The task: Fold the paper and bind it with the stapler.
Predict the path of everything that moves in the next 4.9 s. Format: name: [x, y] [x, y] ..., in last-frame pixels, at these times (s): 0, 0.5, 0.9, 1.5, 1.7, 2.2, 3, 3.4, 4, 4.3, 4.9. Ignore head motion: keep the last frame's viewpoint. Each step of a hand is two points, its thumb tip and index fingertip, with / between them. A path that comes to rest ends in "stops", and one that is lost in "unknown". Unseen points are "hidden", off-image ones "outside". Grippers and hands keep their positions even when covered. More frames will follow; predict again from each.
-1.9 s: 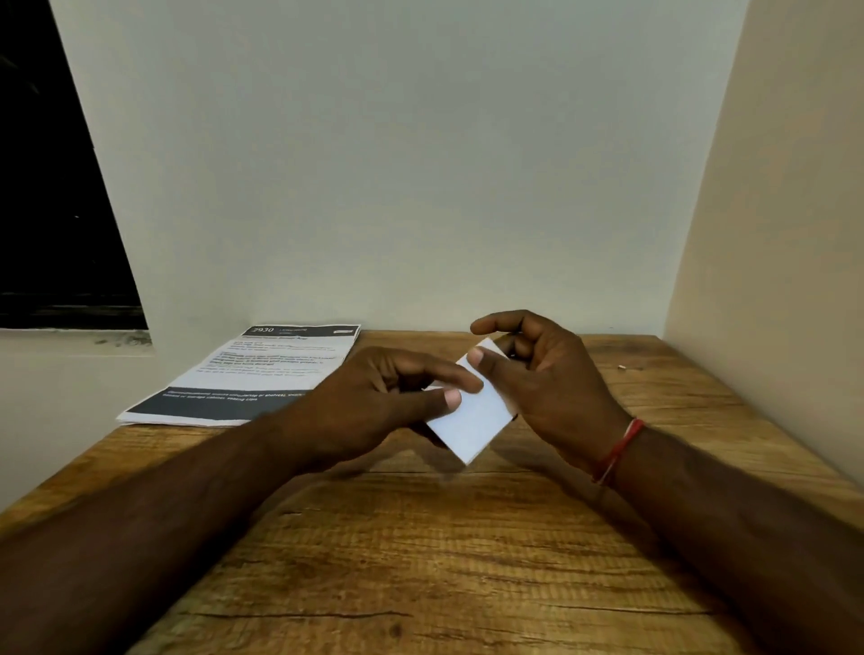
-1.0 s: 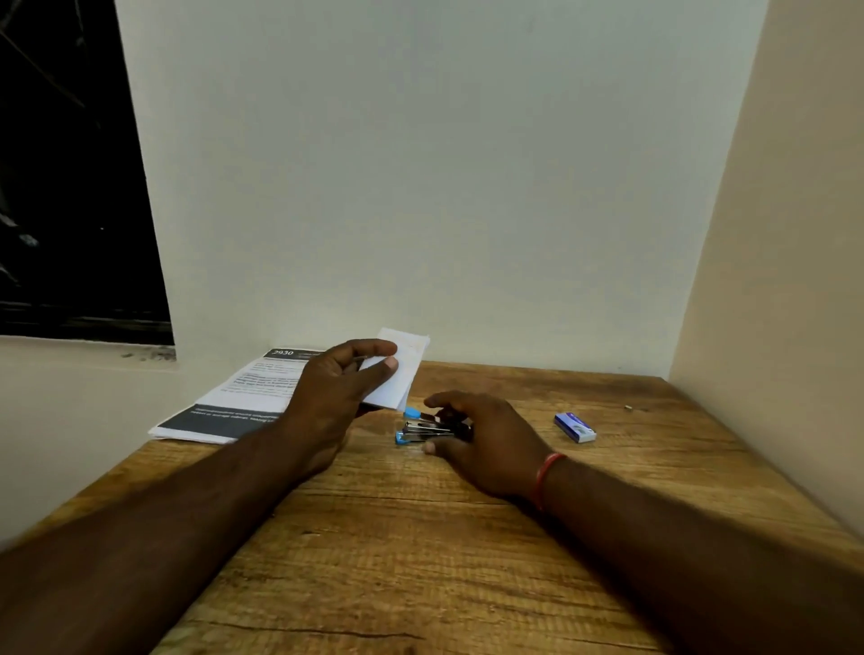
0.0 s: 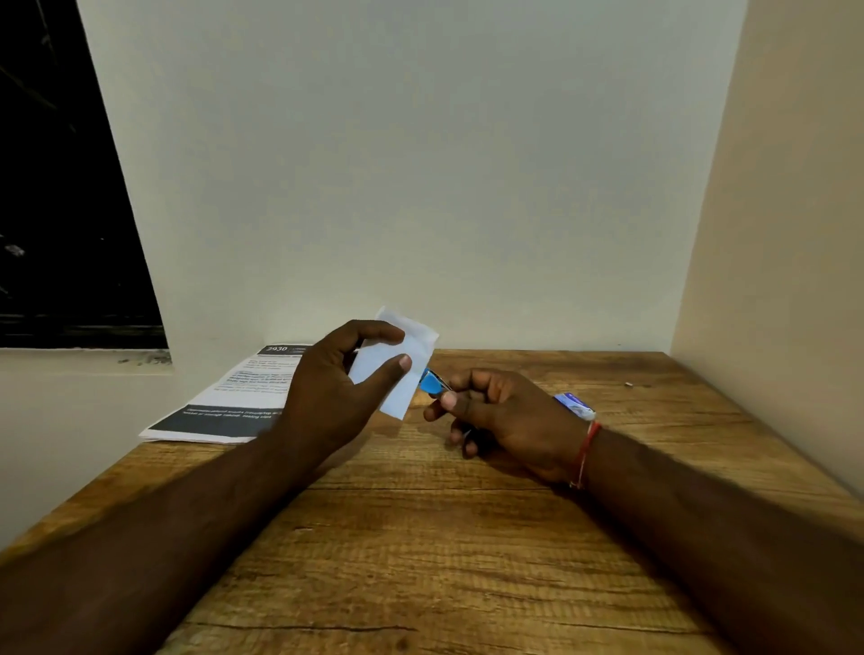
folded white paper: [394, 362] [408, 376] [408, 375] [412, 379] [411, 378] [406, 371] [413, 371] [416, 371] [410, 366] [413, 367] [417, 365]
small blue and silver stapler: [451, 402] [452, 399] [463, 387] [464, 382] [465, 379] [458, 383] [454, 392] [455, 389] [442, 408] stops
left hand: [402, 361]/[392, 339] [419, 382]/[411, 359] [416, 384]/[410, 359] [421, 388]/[415, 359] [420, 383]/[412, 356] [405, 369]/[406, 346] [415, 374]/[413, 346] [411, 373]/[414, 345] [405, 364]/[407, 338] stops
right hand: [446, 401]/[442, 400] [450, 396]/[440, 392] [459, 382]/[448, 373] [465, 377]/[452, 375] [464, 374]/[453, 374] [458, 380]/[446, 385] [456, 390]/[446, 394] [457, 385]/[447, 392] [439, 408]/[430, 411] [440, 406]/[435, 416] [442, 396]/[438, 411]

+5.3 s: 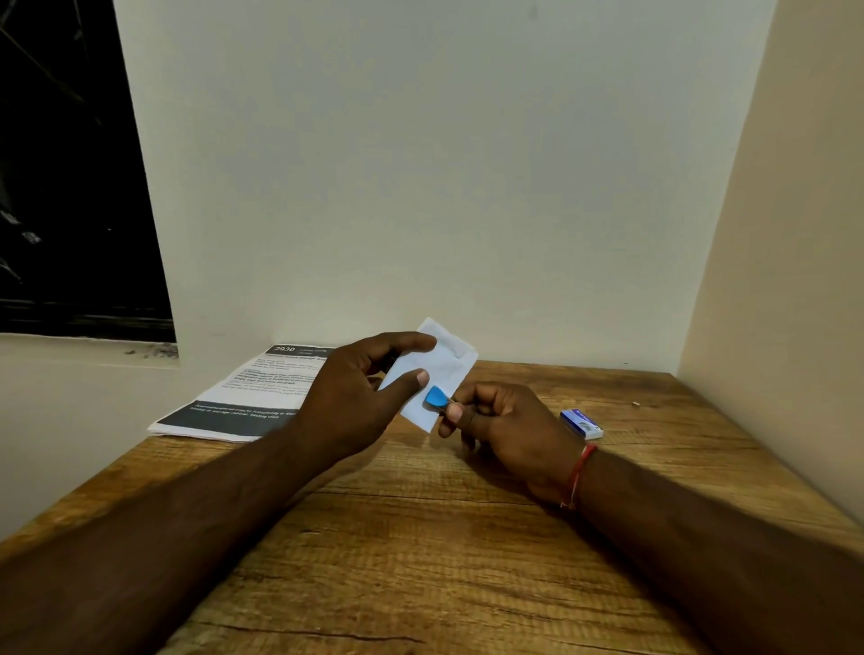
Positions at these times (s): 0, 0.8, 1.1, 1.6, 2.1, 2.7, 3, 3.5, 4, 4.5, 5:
folded white paper: [429, 373] [427, 369] [427, 366] [426, 363] [418, 361] [465, 372] [470, 368] [473, 365] [474, 359] [463, 371] [453, 375]
small blue and silver stapler: [454, 411] [450, 424] [449, 422] [443, 417] [476, 432] [470, 435] stops
left hand: [419, 375]/[426, 345] [419, 372]/[422, 335] [419, 371]/[422, 333] [418, 369]/[421, 328] [407, 364]/[411, 328] [453, 418]/[452, 364] [462, 414]/[459, 393] [439, 380]/[442, 379] [444, 386]/[442, 386] [445, 390]/[430, 398] [438, 383]/[440, 392]
right hand: [454, 406]/[448, 418] [444, 423]/[438, 433] [444, 416]/[440, 430] [443, 414]/[438, 423] [462, 441]/[464, 426] [482, 379]/[482, 377] [484, 376]/[483, 375] [475, 383]/[471, 381] [452, 395]/[460, 372] [458, 401]/[474, 362] [460, 407]/[468, 368]

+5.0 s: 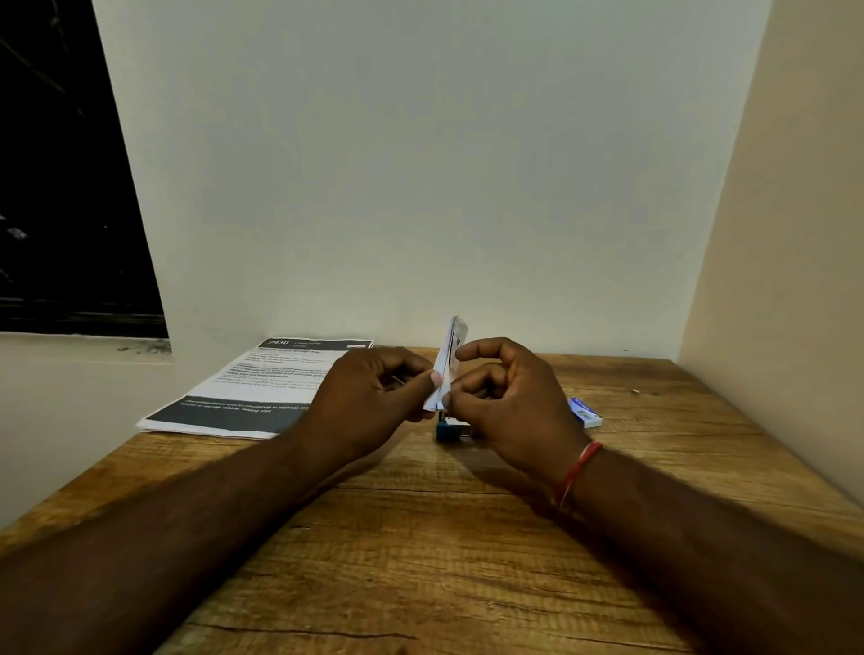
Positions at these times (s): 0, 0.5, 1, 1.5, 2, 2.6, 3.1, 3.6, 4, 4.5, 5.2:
folded white paper: [447, 365] [452, 365] [451, 363] [430, 384] [441, 391] [440, 390] [423, 404] [429, 404] [437, 380] [441, 378] [442, 372]
left hand: [431, 374]/[434, 383] [438, 381]/[439, 380] [429, 378]/[435, 385] [420, 363]/[423, 370] [433, 372]/[437, 379] [430, 371]/[436, 380] [429, 360]/[434, 374] [427, 360]/[435, 378] [429, 385]/[423, 377] [432, 389]/[435, 364] [431, 389]/[432, 358]
right hand: [454, 397]/[462, 358] [445, 380]/[446, 387] [457, 380]/[450, 386] [440, 393]/[435, 407] [452, 380]/[447, 394] [450, 376]/[451, 398] [439, 377]/[436, 396] [453, 369]/[446, 394] [480, 352]/[460, 374] [480, 354]/[472, 374] [459, 367]/[458, 380]

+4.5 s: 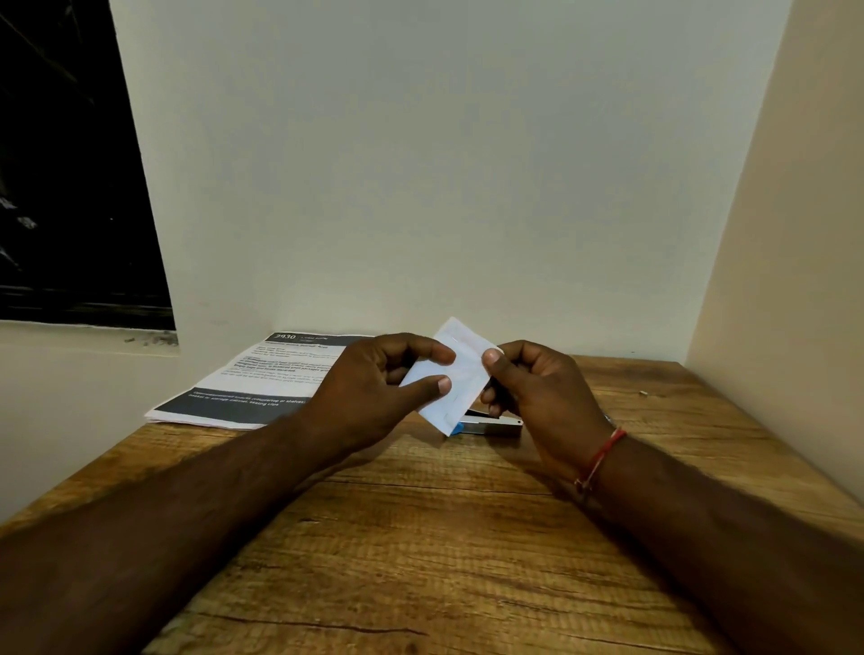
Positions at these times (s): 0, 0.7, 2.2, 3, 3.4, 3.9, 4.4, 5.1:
folded white paper: [451, 375] [452, 369] [454, 351] [449, 341] [444, 353] [443, 365] [442, 369] [447, 382]
left hand: [441, 386]/[445, 361] [440, 387]/[442, 356] [437, 383]/[442, 346] [411, 331]/[427, 348] [404, 330]/[410, 340] [407, 339]/[409, 354] [412, 340]/[417, 356] [431, 352]/[427, 364]
right hand: [490, 352]/[482, 372] [469, 364]/[468, 378] [477, 354]/[468, 392] [480, 360]/[480, 366] [486, 362]/[484, 366] [475, 365]/[474, 375] [475, 364]/[472, 375] [464, 368]/[465, 367]

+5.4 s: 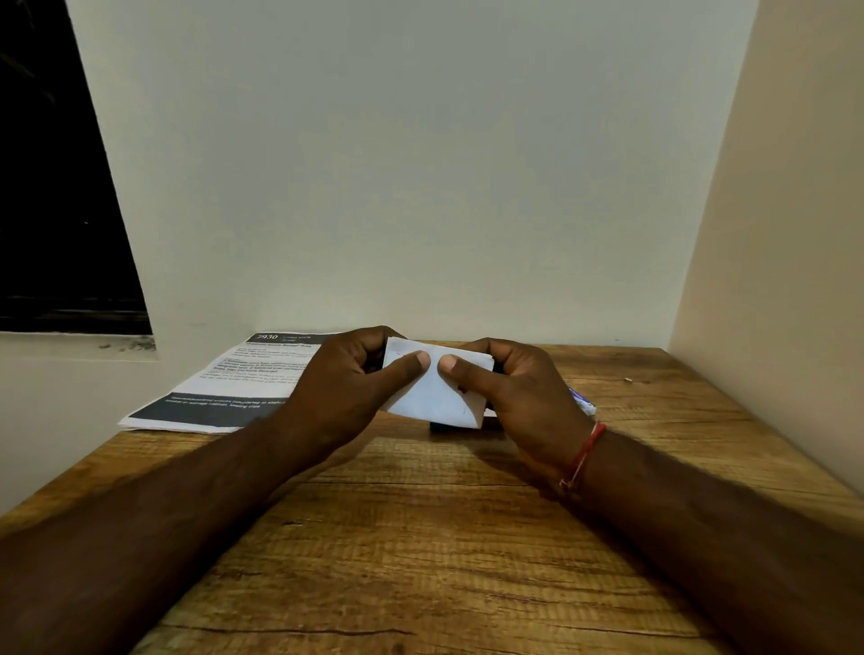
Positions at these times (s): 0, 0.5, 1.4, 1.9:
folded white paper: [437, 384] [430, 371] [434, 365] [430, 415]
left hand: [416, 354]/[418, 364] [408, 343]/[408, 354] [415, 334]/[415, 351] [421, 402]/[422, 383]
right hand: [444, 363]/[449, 372] [454, 359]/[452, 357] [462, 368]/[466, 356] [474, 394]/[469, 390]

